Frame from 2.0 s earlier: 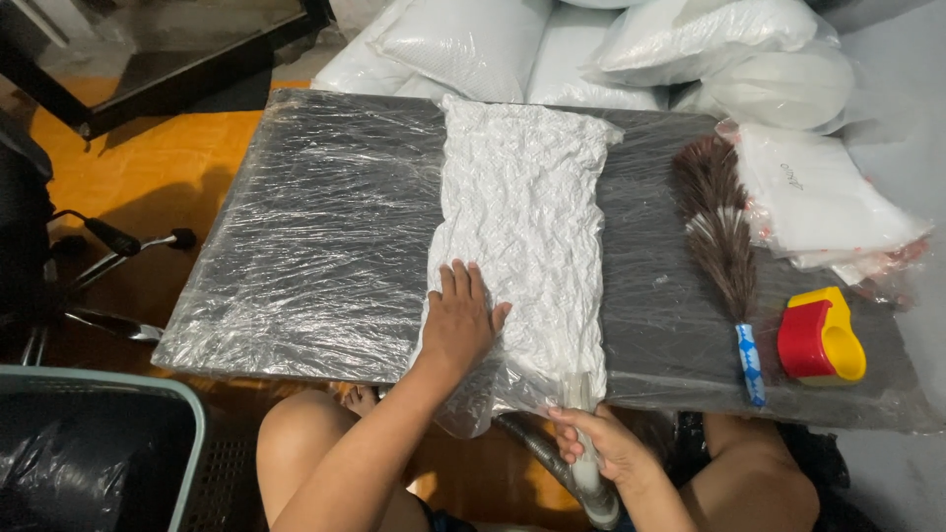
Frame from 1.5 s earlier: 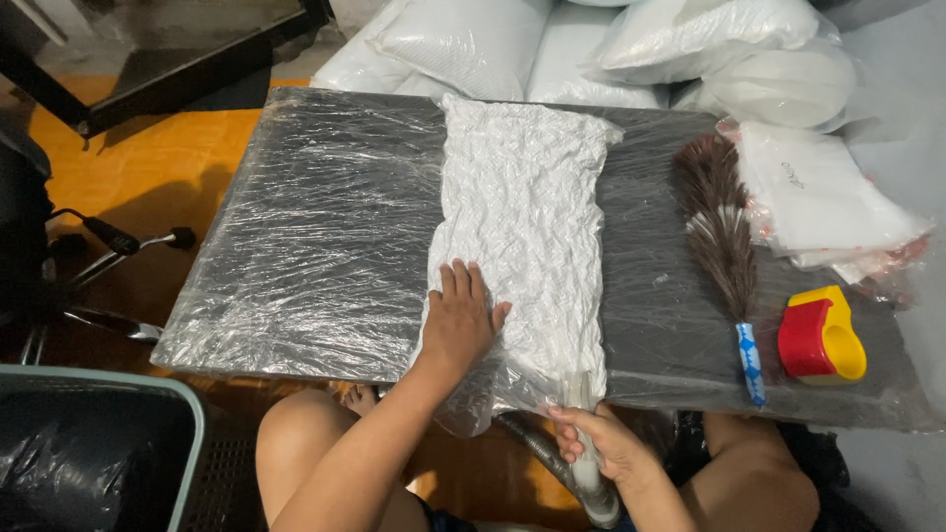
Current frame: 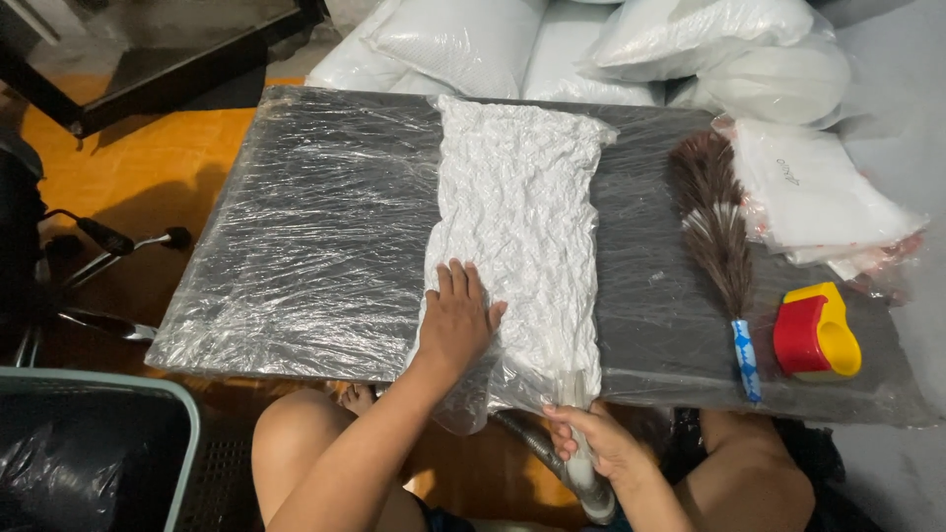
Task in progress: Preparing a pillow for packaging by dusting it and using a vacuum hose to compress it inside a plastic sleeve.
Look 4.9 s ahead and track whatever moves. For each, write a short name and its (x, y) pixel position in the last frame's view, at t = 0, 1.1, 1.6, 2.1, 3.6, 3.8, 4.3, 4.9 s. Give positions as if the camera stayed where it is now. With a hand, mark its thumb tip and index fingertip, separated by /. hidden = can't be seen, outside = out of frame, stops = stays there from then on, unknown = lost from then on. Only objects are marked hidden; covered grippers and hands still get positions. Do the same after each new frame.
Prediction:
left hand: (500, 303)/(465, 265) (500, 303)/(465, 266) (500, 302)/(466, 266) (499, 302)/(466, 275) (577, 129)/(533, 147) (577, 128)/(548, 94) (598, 138)/(573, 128) (576, 116)/(545, 83)
right hand: (551, 413)/(550, 413) (551, 413)/(551, 415) (551, 413)/(550, 413) (549, 413)/(553, 418) (547, 432)/(539, 401) (545, 431)/(538, 401) (552, 431)/(541, 399) (553, 434)/(545, 405)

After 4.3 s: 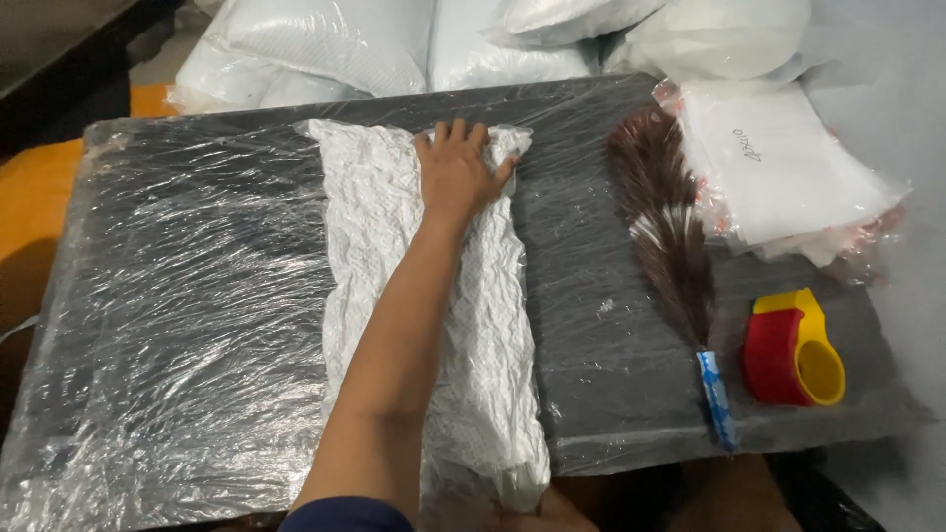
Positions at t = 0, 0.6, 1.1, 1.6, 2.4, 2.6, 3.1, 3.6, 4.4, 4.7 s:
white pillow in clear plastic sleeve: (448, 293) (438, 295) (431, 306) (427, 315) (415, 316) (415, 311) (415, 310) (415, 316) stops
left hand: (512, 158)/(483, 145) (480, 134)/(438, 93) (413, 169)/(381, 136) (392, 386)/(333, 351) (419, 426)/(330, 366) stops
right hand: (503, 521)/(492, 471) (503, 529)/(496, 480) (497, 519)/(494, 500) (496, 497)/(500, 502) (494, 499)/(509, 501) (492, 502)/(508, 504) (490, 505)/(501, 508) (492, 515)/(502, 511) (488, 505)/(502, 513) (494, 492)/(505, 503)

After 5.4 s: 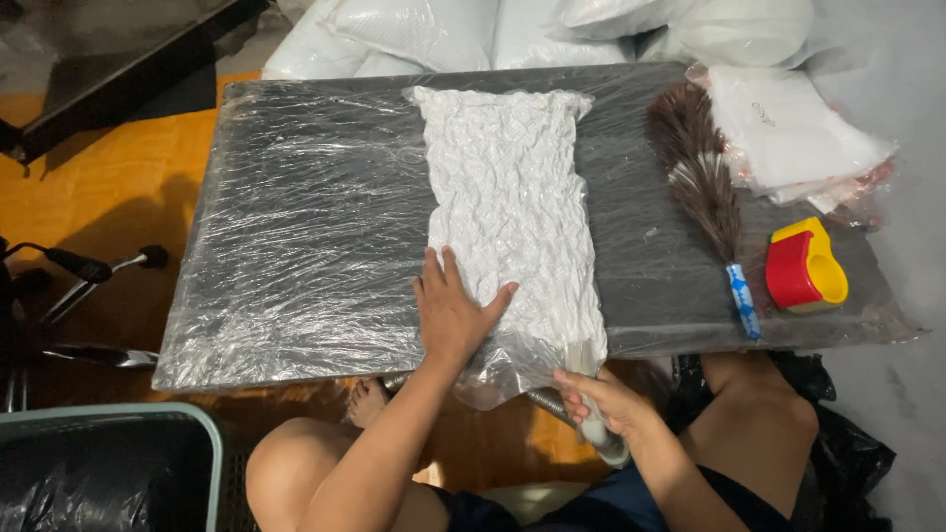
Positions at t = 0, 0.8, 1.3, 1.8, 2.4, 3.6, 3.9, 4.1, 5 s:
gray vacuum hose with nozzle: (593, 424) (594, 424) (594, 424) (593, 425) (592, 424) (594, 424) (592, 426) (592, 426) (569, 415)
left hand: (518, 285)/(447, 251) (518, 284)/(447, 251) (517, 284)/(446, 251) (517, 284)/(446, 250) (513, 283)/(442, 249) (512, 281)/(442, 249) (512, 281)/(443, 248) (509, 277)/(441, 245) (382, 254)/(418, 274)
right hand: (557, 373)/(570, 386) (555, 372)/(572, 387) (557, 372)/(572, 386) (556, 372)/(569, 384) (559, 377)/(562, 386) (560, 376)/(563, 385) (560, 376)/(563, 383) (561, 371)/(555, 374) (543, 328)/(562, 357)

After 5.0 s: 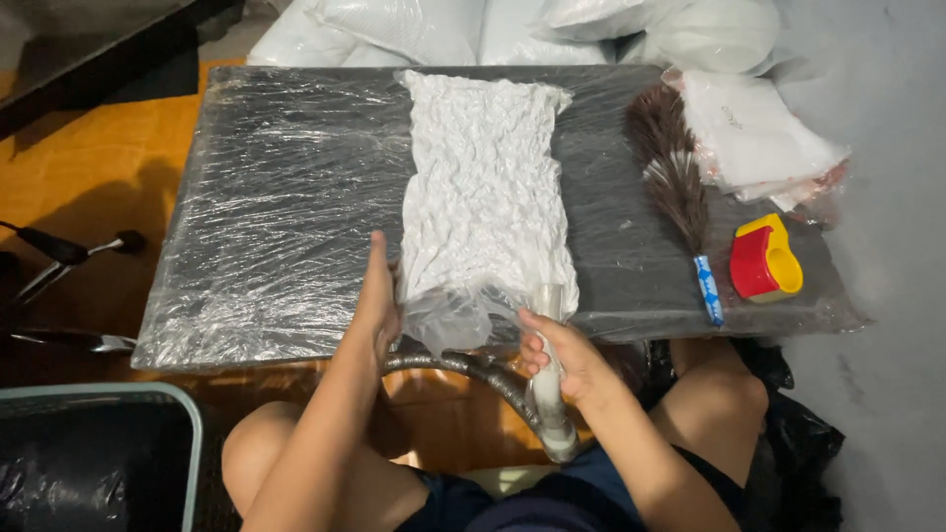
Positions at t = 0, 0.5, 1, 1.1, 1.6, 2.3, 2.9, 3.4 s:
gray vacuum hose with nozzle: (547, 390) (524, 407) (527, 412) (529, 415) (550, 412) (543, 420) (544, 420) (520, 420)
left hand: (373, 230)/(406, 255) (527, 372)/(505, 365) (525, 368)/(507, 364) (533, 370)/(515, 371) (550, 385)/(556, 379) (530, 378)/(552, 389) (539, 400)/(556, 406) (513, 421)/(544, 421)
right hand: (525, 308)/(542, 336) (514, 316)/(504, 323) (523, 339)/(497, 346) (520, 338)/(507, 343) (535, 318)/(531, 321) (543, 299)/(540, 302) (550, 283)/(558, 298) (577, 274)/(588, 279)

